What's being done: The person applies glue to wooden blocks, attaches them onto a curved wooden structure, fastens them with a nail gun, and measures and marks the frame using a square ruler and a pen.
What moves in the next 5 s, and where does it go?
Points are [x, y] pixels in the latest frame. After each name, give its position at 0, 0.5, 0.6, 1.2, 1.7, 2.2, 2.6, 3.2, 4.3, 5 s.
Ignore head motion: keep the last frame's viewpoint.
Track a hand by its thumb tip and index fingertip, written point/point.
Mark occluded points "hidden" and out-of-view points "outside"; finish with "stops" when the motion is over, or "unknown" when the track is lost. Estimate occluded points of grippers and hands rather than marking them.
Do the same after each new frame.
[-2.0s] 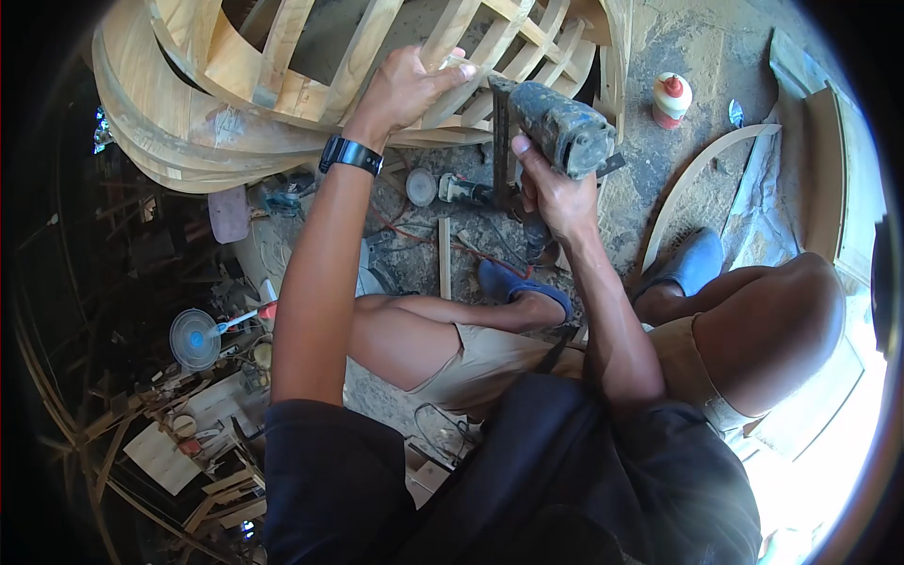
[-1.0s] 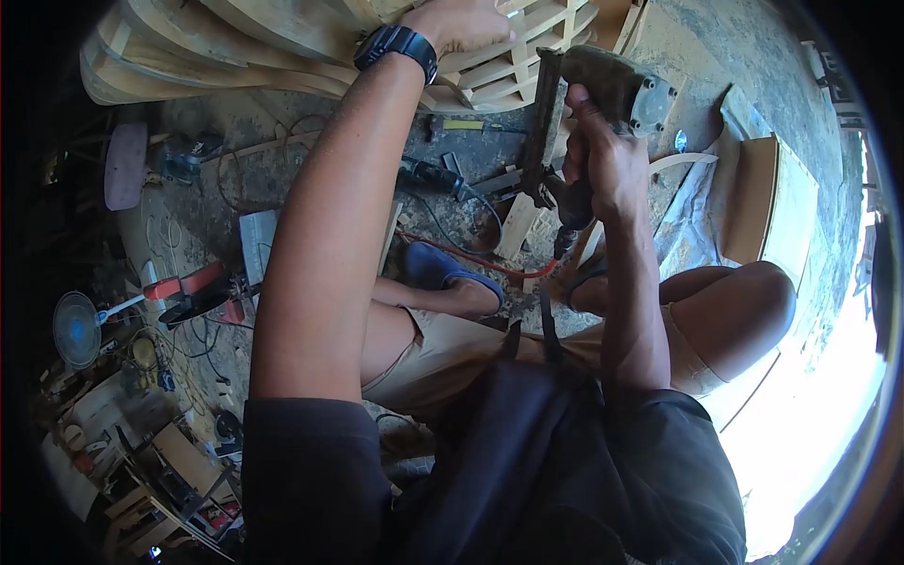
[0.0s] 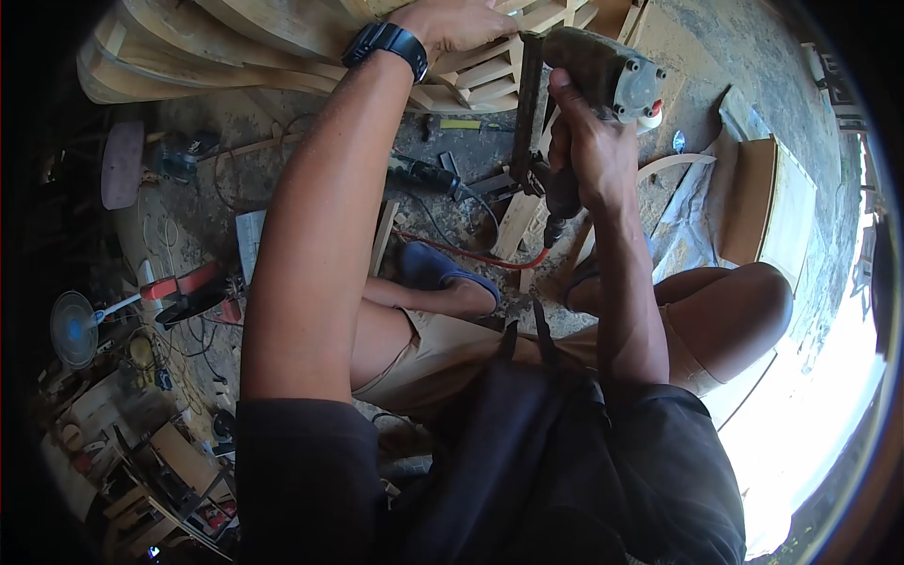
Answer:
pneumatic nail gun: [583, 92] [581, 92] [582, 94] [580, 98] [574, 105] [572, 102] [595, 112] [589, 75] [566, 73] [575, 83]
left hand: [504, 33]/[513, 21] [522, 16]/outside [520, 18]/[493, 2] [522, 16]/[494, 3] [519, 14]/[489, 4] [519, 16]/[494, 6] [514, 6]/[503, 6] [451, 59]/outside [433, 63]/[466, 8] [431, 68]/[465, 12]
right hand: [555, 72]/[553, 82] [549, 76]/[551, 79] [548, 78]/[551, 80] [554, 74]/[549, 96] [545, 90]/[545, 92] [539, 86]/[540, 88] [581, 100]/[574, 98] [572, 44]/[558, 81] [529, 53]/[534, 81] [526, 73]/[536, 84]

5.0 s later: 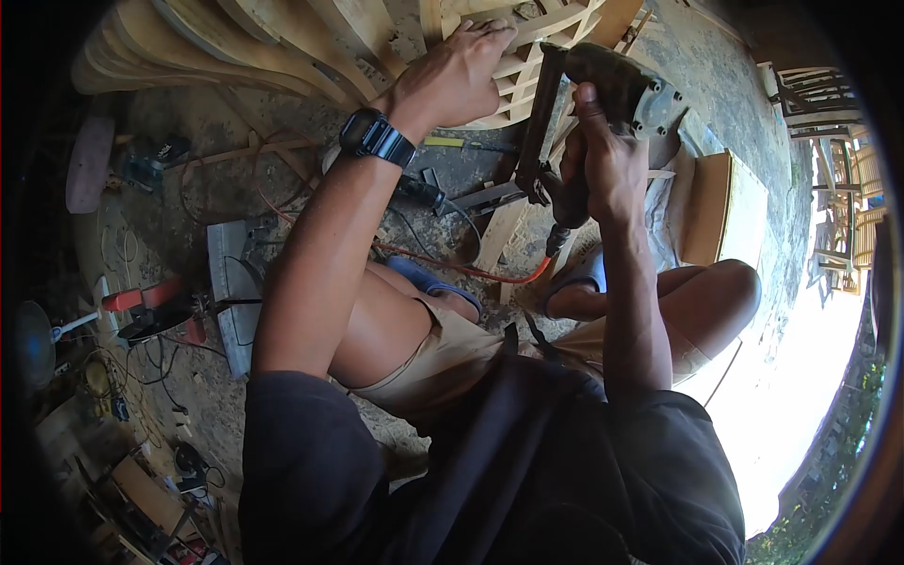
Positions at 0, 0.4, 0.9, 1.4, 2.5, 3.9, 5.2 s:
pneumatic nail gun: [593, 102] [502, 184] [361, 240] [368, 220] stops
long curved wooden strip: [366, 249] [366, 249] [366, 249] [366, 249] [366, 249] [333, 358] [317, 36]
left hand: [476, 74]/[509, 31] [409, 71]/[412, 24] [343, 57]/[353, 19] [378, 48]/[381, 15] [411, 56]/outside [343, 322]/[342, 324] [248, 79]/outside
right hand: [576, 88]/[570, 99] [494, 211]/[500, 197] [353, 261]/[350, 238] [370, 244]/[363, 231] [516, 163]/[515, 147] [504, 256]/[510, 252] [604, 116]/[596, 77]

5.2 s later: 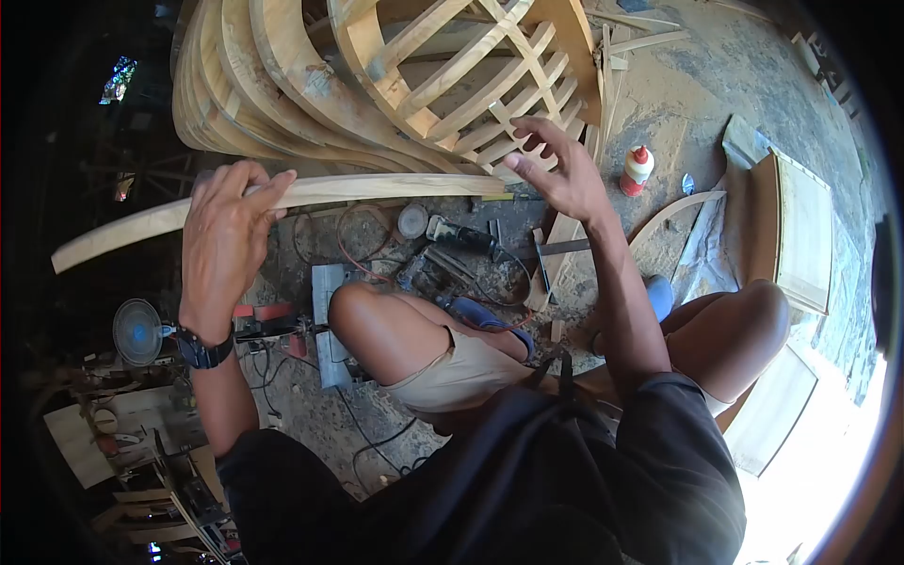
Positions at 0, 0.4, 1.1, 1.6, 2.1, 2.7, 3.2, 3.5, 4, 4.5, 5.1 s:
long curved wooden strip: [282, 194] [312, 7] [409, 22] [421, 28] [452, 52] [397, 5] outside [417, 13] [456, 21] [462, 40] [469, 44]
left hand: [269, 209]/[287, 172] [300, 9]/outside outside outside outside outside outside outside outside [444, 0]/outside [433, 6]/outside
right hand: [510, 159]/[515, 126] [502, 125]/[504, 100] [515, 108]/[520, 90] [488, 113]/[501, 95] [491, 110]/[486, 96] [488, 102]/[486, 52] [493, 97]/[501, 66] [494, 106]/[493, 73] [499, 103]/[498, 75] [490, 105]/[494, 82] [484, 101]/[491, 81]

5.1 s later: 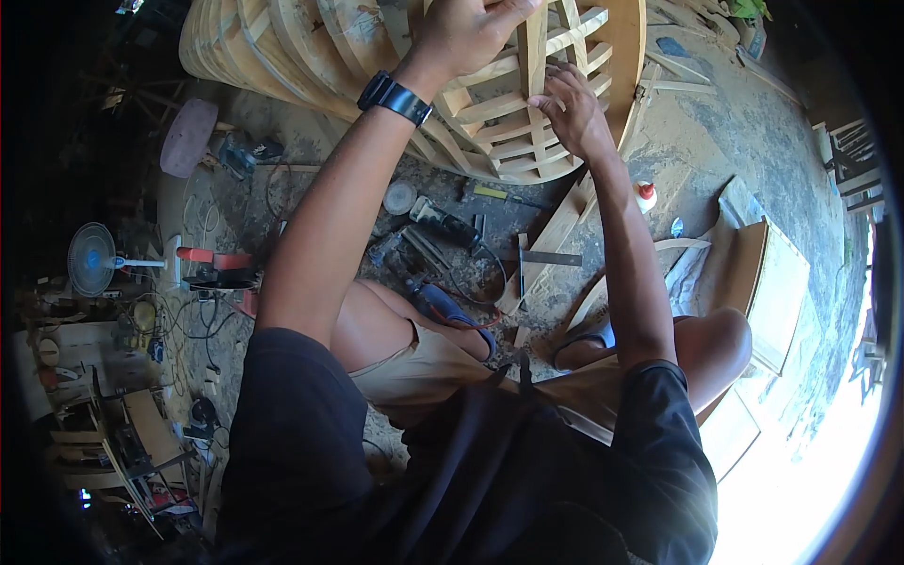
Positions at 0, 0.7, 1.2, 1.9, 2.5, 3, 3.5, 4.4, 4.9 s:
long curved wooden strip: [533, 40] [536, 39] [527, 46] [503, 21] outside outside [461, 6] [550, 91] hidden
left hand: outside [541, 26]/[532, 15] [532, 39]/[514, 28] [536, 58]/[523, 43] [535, 70]/[515, 34] [537, 72]/[509, 34] [512, 77]/[486, 43] [547, 96]/[534, 76] unknown
right hand: [529, 100]/[539, 82] [529, 107]/[540, 76] [530, 111]/[540, 78] [530, 123]/[558, 105] [529, 112]/[545, 99] [529, 114]/[549, 101] [521, 117]/[545, 102] [530, 123]/[546, 107] unknown

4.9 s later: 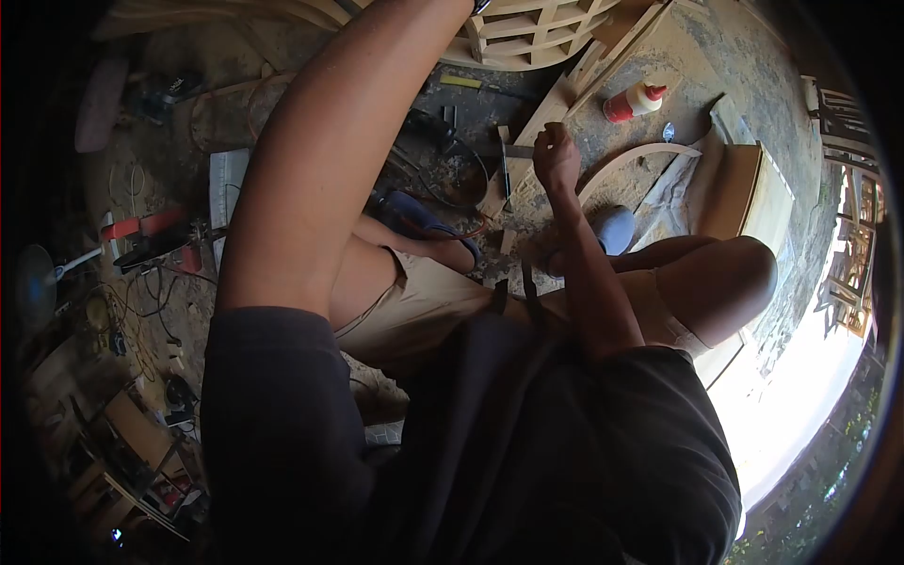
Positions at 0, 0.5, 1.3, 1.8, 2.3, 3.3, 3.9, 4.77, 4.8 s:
metal square ruler: [518, 151] [518, 151] [490, 154] [515, 108] [569, 95] [532, 149] [550, 141] [563, 56] [560, 54]
black pen: [506, 178] [511, 171] [520, 158] [578, 148] [657, 190] hidden [596, 153] [667, 56] [665, 50]

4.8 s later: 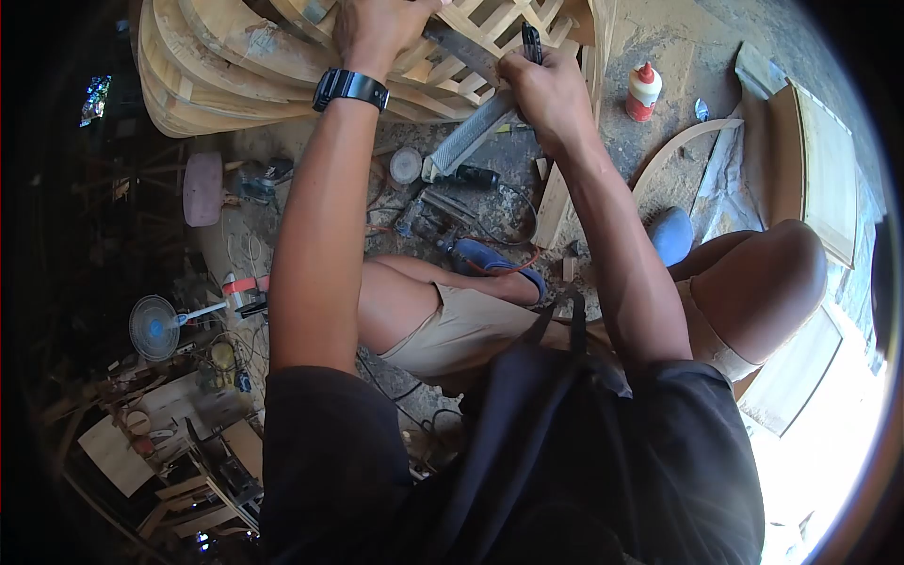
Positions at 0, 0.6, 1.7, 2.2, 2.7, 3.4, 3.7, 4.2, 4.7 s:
long curved wooden strip: [459, 20] [455, 19] hidden [454, 21] [456, 15] outside outside outside outside
metal square ruler: [484, 93] [462, 84] [460, 80] [465, 78] [462, 77] [446, 82] [455, 72] stops
black pen: [531, 42] [501, 32] [500, 24] [478, 40] [470, 45] [504, 48] [519, 51] [506, 51] [511, 67]
right hand: [501, 63]/[501, 78] [481, 46]/[479, 50] [478, 36]/[476, 35] [464, 45]/[474, 11] [463, 42]/[471, 13] [523, 54]/[507, 73] [499, 28]/[502, 30] [471, 52]/[467, 53] [473, 53]/[479, 47]

